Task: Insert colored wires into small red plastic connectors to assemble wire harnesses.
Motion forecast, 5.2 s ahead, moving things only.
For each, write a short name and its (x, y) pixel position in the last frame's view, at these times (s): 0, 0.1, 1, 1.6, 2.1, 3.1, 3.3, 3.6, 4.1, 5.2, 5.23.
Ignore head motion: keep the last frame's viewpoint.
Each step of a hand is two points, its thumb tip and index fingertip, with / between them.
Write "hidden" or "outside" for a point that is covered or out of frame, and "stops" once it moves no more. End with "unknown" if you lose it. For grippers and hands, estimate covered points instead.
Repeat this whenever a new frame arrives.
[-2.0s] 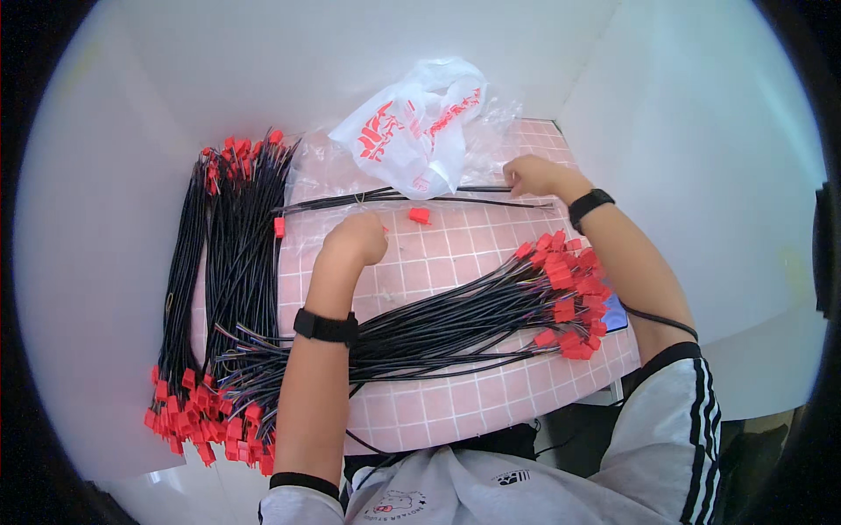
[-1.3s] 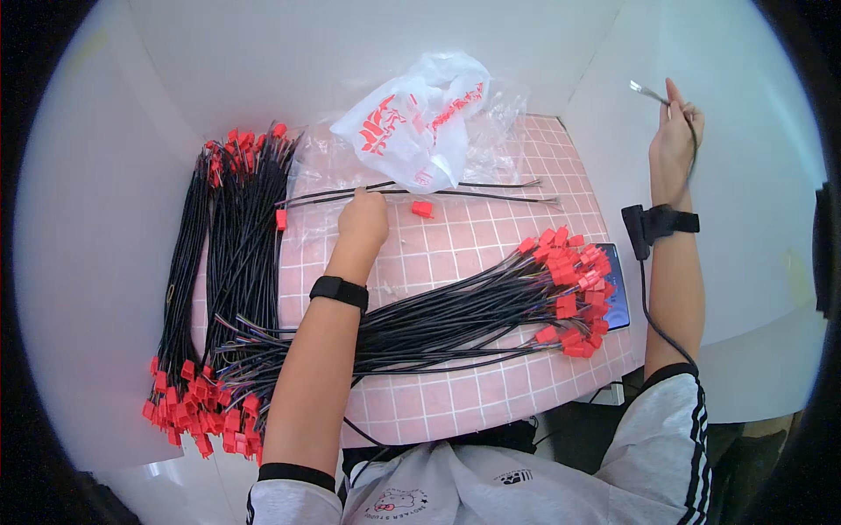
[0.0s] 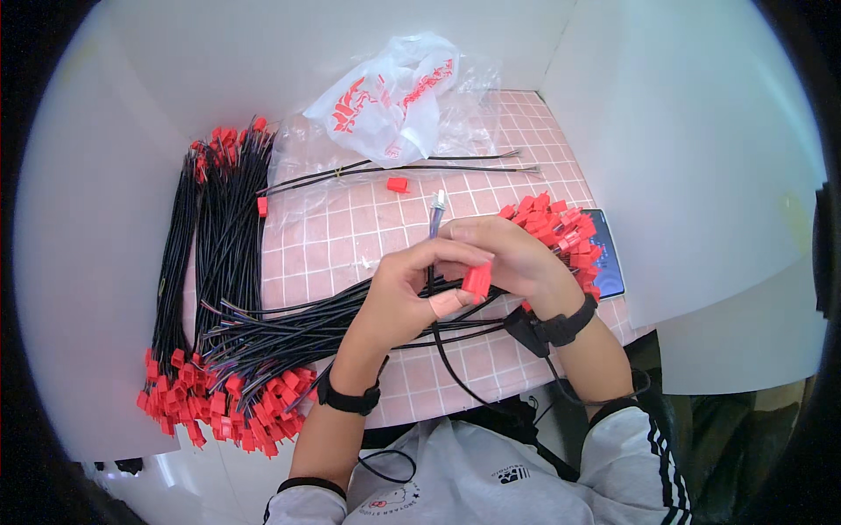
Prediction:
black cable with colored wires: (444, 361) (437, 364) (448, 332) (427, 330) (443, 330) (467, 340) (472, 338) (473, 344) (482, 345) (495, 355) (497, 356)
small red plastic connector: (477, 280) (483, 289) (416, 194) (393, 226) (383, 223) (416, 208) (414, 216) (420, 220) (416, 219) (408, 215) (409, 217)
left hand: (476, 299)/(477, 263) (480, 306)/(483, 271) (410, 188)/(416, 177) (426, 211)/(425, 218) (417, 211)/(415, 216) (404, 204)/(411, 193) (399, 211)/(410, 206) (405, 217)/(417, 211) (408, 214)/(415, 211) (403, 220)/(406, 206) (406, 222)/(408, 207)
right hand: (461, 230)/(435, 241) (456, 226)/(434, 237) (475, 209)/(455, 203) (438, 230)/(428, 230) (446, 222)/(450, 210) (455, 224)/(459, 223) (453, 228)/(457, 223) (446, 231)/(442, 211) (456, 224)/(456, 215) (456, 223)/(461, 221) (455, 223)/(461, 221)

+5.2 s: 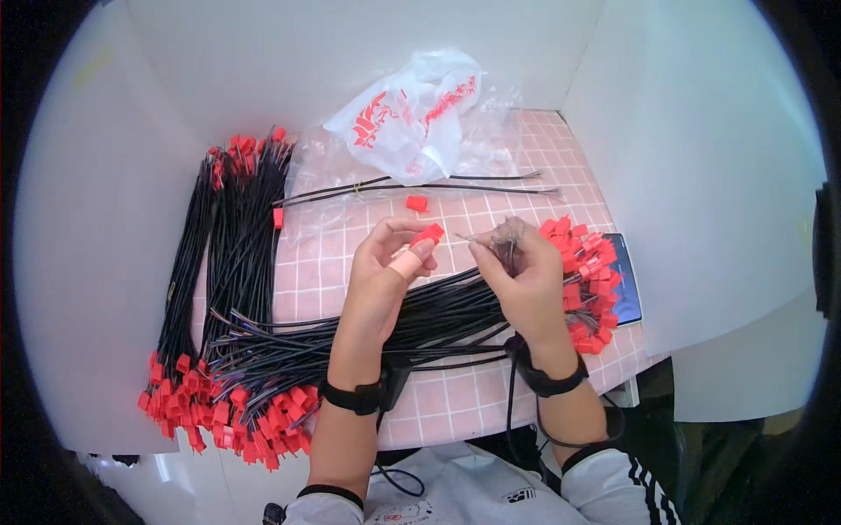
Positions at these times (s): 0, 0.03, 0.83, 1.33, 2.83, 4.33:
black cable with colored wires: (511, 383) (512, 384) (497, 367) (500, 375) (490, 379) (490, 374)
left hand: (424, 241)/(427, 226) (427, 243)/(429, 228) (423, 235)/(428, 217) (425, 235)/(428, 209) (433, 242)/(437, 218) (426, 242)/(434, 219)
right hand: (478, 247)/(483, 244) (477, 247)/(483, 245) (481, 258)/(473, 248) (476, 266)/(476, 256) (475, 271)/(480, 273) (489, 265)/(488, 271)

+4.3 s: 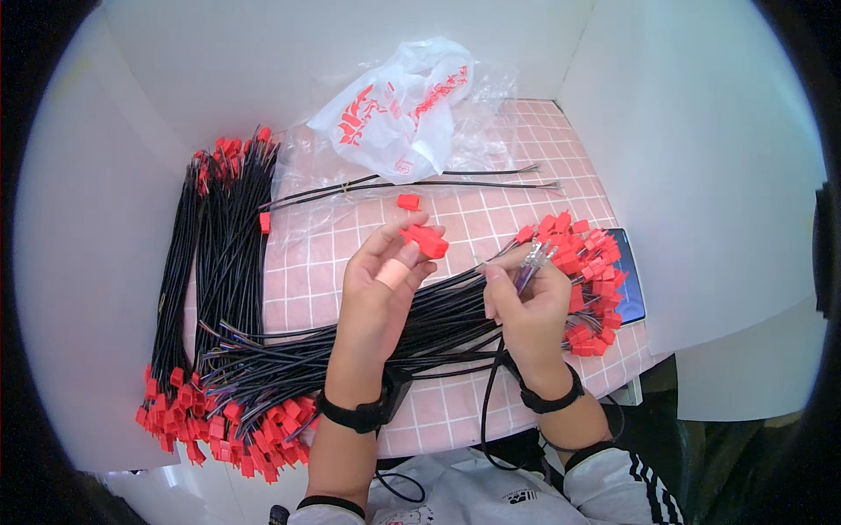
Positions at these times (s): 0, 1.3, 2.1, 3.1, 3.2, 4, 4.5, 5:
small red plastic connector: (426, 241) (443, 251) (444, 253) hidden hidden (438, 249) (441, 251) (449, 253)
right hand: (486, 270)/(485, 276) (469, 281)/(474, 282) (470, 277)/(484, 270) (470, 272)/(481, 268) stops

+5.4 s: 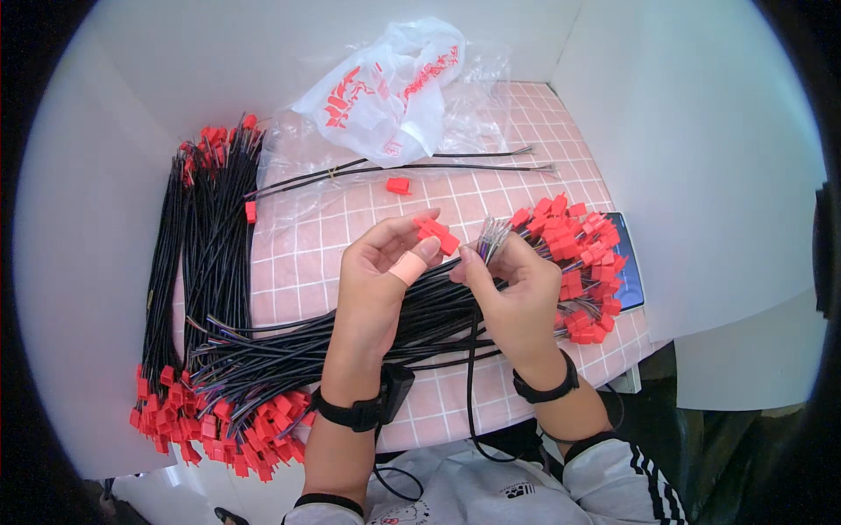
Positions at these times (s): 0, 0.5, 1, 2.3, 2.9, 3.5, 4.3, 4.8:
black cable with colored wires: (470, 373) (471, 369) (451, 375) (464, 374) (466, 376) (468, 381) stops
left hand: (435, 242)/(433, 216) (420, 234)/(423, 213) (416, 234)/(430, 213) (429, 234)/(430, 211) (433, 236)/(434, 212) (427, 240)/(434, 219) (432, 241)/(434, 216) (436, 243)/(433, 218)
right hand: (464, 254)/(482, 267) (474, 244)/(462, 234) (484, 260)/(474, 272) (466, 257)/(469, 255) (470, 261)/(483, 254) (467, 271)/(483, 249) (470, 264)/(484, 251) (475, 261)/(481, 252)

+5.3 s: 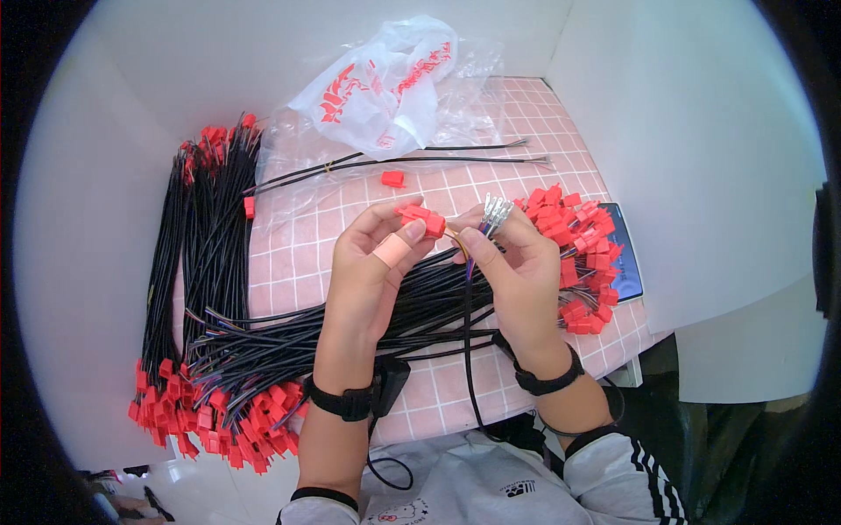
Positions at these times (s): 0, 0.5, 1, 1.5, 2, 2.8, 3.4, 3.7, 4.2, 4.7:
black cable with colored wires: (468, 360) (464, 358) (465, 357) (456, 356) (458, 356) (439, 359) stops
left hand: (416, 222)/(417, 201) (404, 223)/(409, 200) (402, 222)/(408, 198) (403, 225)/(408, 195) (402, 226)/(405, 193) (408, 229)/(411, 192) (421, 232)/(420, 192) (424, 236)/(424, 200) stops
right hand: (462, 238)/(457, 221) (482, 223)/(450, 215) (477, 230)/(454, 218) (486, 227)/(464, 229) (480, 234)/(460, 235) (481, 250)/(468, 266) (470, 246)/(457, 261) stops

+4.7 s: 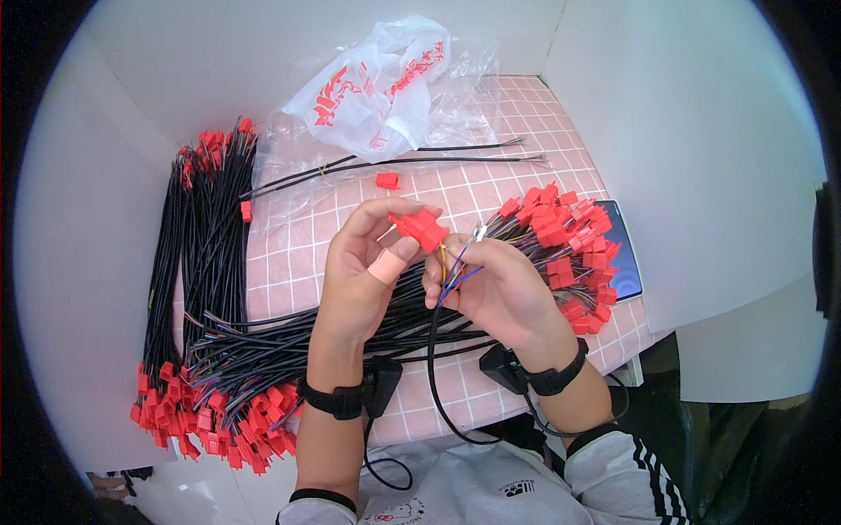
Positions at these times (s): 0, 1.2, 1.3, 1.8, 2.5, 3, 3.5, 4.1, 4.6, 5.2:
black cable with colored wires: (431, 365) (422, 366) (423, 368) (425, 366) (432, 362) (424, 363) (418, 367) (413, 371) (418, 366) (427, 365)
left hand: (414, 240)/(414, 206) (414, 242)/(417, 207) (414, 240)/(417, 205) (413, 236)/(418, 201) (396, 227)/(402, 192) (407, 230)/(414, 198) (413, 233)/(422, 203) (423, 242)/(432, 211) (417, 237)/(422, 203) (419, 230)/(414, 201)
right hand: (464, 243)/(447, 262) (451, 249)/(442, 255) (452, 246)/(443, 255) (455, 247)/(448, 255) (460, 235)/(447, 239) (458, 247)/(456, 236) (447, 269)/(439, 272) (441, 278)/(434, 280) (446, 253)/(436, 257) (450, 255)/(461, 250)

